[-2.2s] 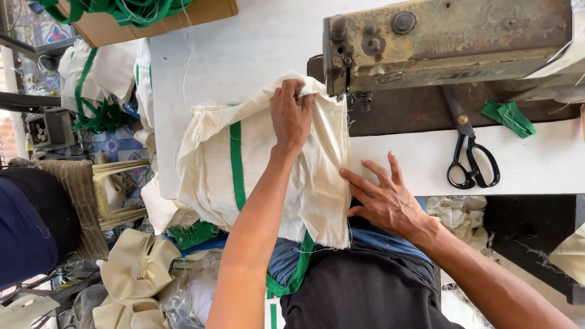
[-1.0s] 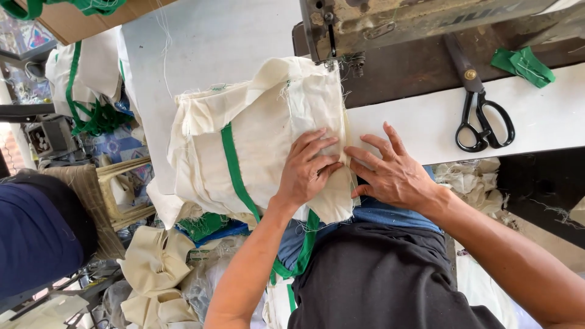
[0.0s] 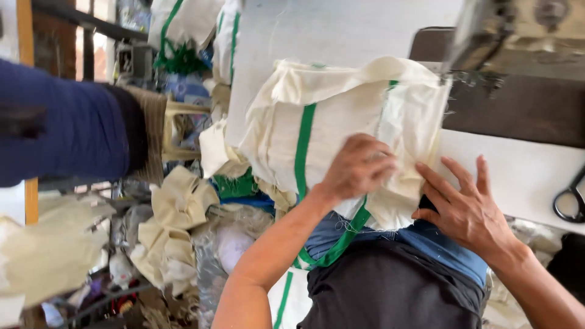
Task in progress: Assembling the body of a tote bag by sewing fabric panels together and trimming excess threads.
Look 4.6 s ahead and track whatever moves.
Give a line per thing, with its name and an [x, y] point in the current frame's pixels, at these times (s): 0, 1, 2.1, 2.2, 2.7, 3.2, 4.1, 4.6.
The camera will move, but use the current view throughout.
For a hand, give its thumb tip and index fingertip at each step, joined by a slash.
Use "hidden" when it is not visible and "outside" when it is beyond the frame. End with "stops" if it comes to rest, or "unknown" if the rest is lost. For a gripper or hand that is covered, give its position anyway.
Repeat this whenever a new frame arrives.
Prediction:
cream tote bag with green straps: [346, 142] [340, 135] [344, 113] [348, 107] [360, 118] [358, 124] [350, 100] [351, 86]
left hand: [390, 167]/[386, 161] [426, 137]/[437, 129] [434, 105]/[441, 72] [437, 97]/[442, 65] [421, 144]/[432, 132] [421, 145]/[432, 131] [422, 134]/[435, 119] [423, 117]/[438, 102]
right hand: [414, 214]/[427, 186] [411, 220]/[430, 185] [419, 196]/[436, 157] [423, 185]/[437, 148] [416, 185]/[442, 141] [416, 181]/[442, 146] [422, 169]/[448, 132] [425, 155]/[451, 115]

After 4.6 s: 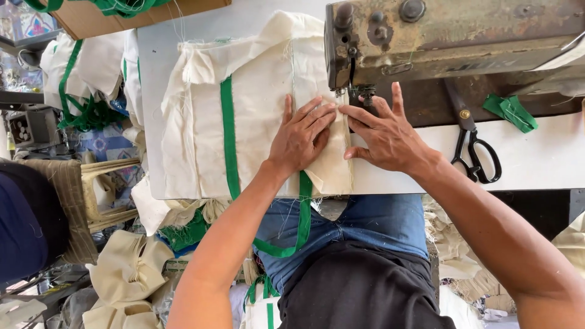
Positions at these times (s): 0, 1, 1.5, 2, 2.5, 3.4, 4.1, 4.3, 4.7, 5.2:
cream tote bag with green straps: [256, 114] [258, 104] [266, 110] [264, 114] [262, 117] [255, 114] [249, 107] [245, 94] [242, 84] [247, 75]
left hand: [329, 127]/[337, 112] [333, 125]/[337, 110] [341, 175]/[337, 168] [323, 163]/[330, 160] [343, 177]/[334, 175] [340, 160]/[334, 124] [341, 161]/[336, 123] [339, 146]/[333, 108] [340, 131]/[331, 92] [338, 109]/[329, 64]
right hand: [338, 162]/[350, 120] [350, 172]/[354, 129] [355, 193]/[360, 165] [335, 174]/[338, 171] [349, 175]/[353, 175] [346, 214]/[349, 181] [346, 212]/[347, 176] [345, 195]/[348, 162] [346, 180]/[349, 146] [350, 150]/[341, 122]

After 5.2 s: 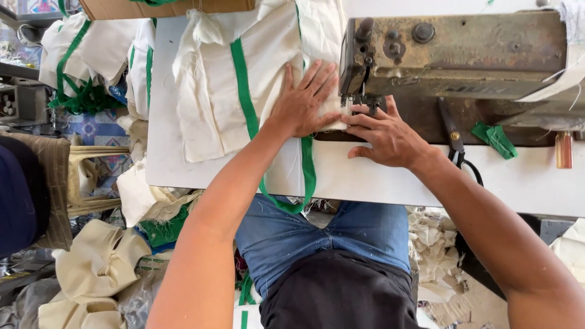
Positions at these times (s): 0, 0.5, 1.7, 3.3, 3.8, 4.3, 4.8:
cream tote bag with green straps: [261, 73] [257, 75] [255, 72] [251, 71] [237, 78] [179, 117] [217, 132]
left hand: [342, 115]/[338, 74] [336, 139]/[342, 125] [324, 116]/[335, 104] [332, 81]/[331, 55] [320, 91]/[313, 66] [252, 132]/[238, 108] [295, 154]/[281, 114]
right hand: [349, 155]/[343, 128] [340, 166]/[345, 127] [482, 161]/[525, 124] unknown

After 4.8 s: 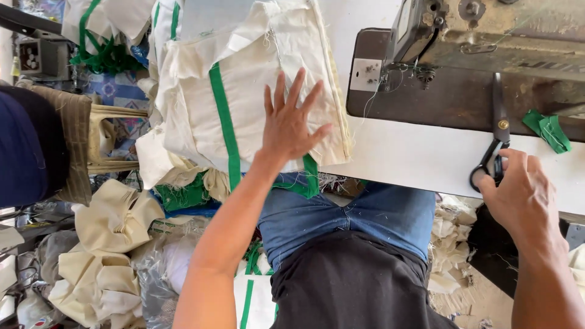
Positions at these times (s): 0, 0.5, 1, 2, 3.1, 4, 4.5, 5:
cream tote bag with green straps: [251, 91] [248, 95] [255, 98] [274, 116] [288, 129] [289, 142] [293, 153] [293, 164]
black tailor scissors: [501, 137] [386, 210] [367, 180] [372, 190] [371, 189] [376, 195] [372, 182] [370, 182]
left hand: [331, 123]/[319, 79] [322, 109]/[303, 67] [327, 117]/[309, 75] [344, 146]/[327, 104] [357, 181]/[342, 133] [347, 122]/[346, 92] [349, 142]/[348, 110] [355, 156]/[352, 121]
right hand: [485, 177]/[503, 154] [396, 248]/[389, 219] [354, 217]/[377, 183] [356, 230]/[378, 199] [353, 225]/[374, 197] [358, 223]/[382, 197] [350, 215]/[376, 192] [349, 217]/[375, 190]

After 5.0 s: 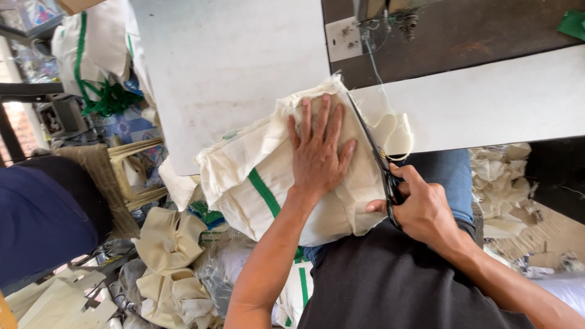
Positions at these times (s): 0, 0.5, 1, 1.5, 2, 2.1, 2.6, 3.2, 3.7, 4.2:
cream tote bag with green straps: [292, 169] [299, 172] [241, 108] [239, 65] [233, 69] [236, 75] [244, 89] [243, 93] [245, 94] [254, 100]
black tailor scissors: [382, 163] [383, 161] [428, 176] [451, 211] [437, 183] [432, 180] [406, 183] [388, 166] [390, 170] [384, 165]
thin cream fabric strip: [399, 137] [399, 137] [420, 140] [410, 154] hidden hidden hidden hidden hidden hidden
left hand: [356, 141]/[342, 103] [360, 152]/[349, 115] [295, 69]/[285, 31] [312, 124]/[324, 65] [300, 91]/[305, 97] [308, 114]/[310, 113] [332, 134]/[332, 126] [339, 142]/[338, 134] [342, 146]/[341, 139] [348, 162]/[348, 155]
right hand: [368, 207]/[390, 169] [369, 203]/[388, 168] [425, 223]/[429, 195] [457, 263]/[457, 209] [439, 227]/[441, 186] [432, 228]/[436, 186] [398, 235]/[412, 189] [377, 217]/[400, 175] [380, 217]/[402, 180] [370, 210]/[395, 171]

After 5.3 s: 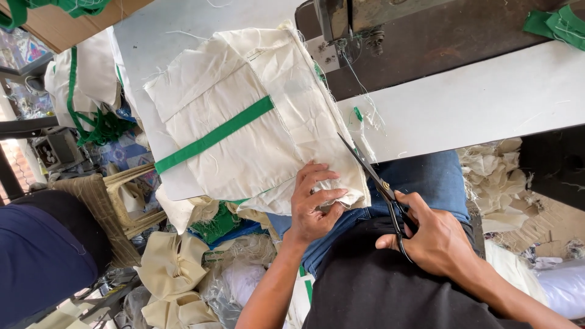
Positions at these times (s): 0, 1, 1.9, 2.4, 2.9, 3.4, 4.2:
cream tote bag with green straps: [256, 123] [256, 132] [265, 146] [271, 153] [267, 153] [225, 122] [233, 140]
black tailor scissors: [386, 192] [374, 180] [374, 179] [372, 177] [378, 173] [405, 199] [364, 162]
left hand: [340, 196]/[344, 194] [318, 114]/[300, 75] [331, 138]/[311, 97] [337, 152]/[317, 111] [327, 146]/[296, 109] [294, 139]/[294, 89] [308, 123]/[313, 116]
right hand: [374, 238]/[395, 193] [362, 230]/[384, 192] [360, 224]/[382, 186] [361, 221]/[381, 184] [370, 214]/[384, 188] [403, 249]/[409, 208] [362, 211]/[376, 169]

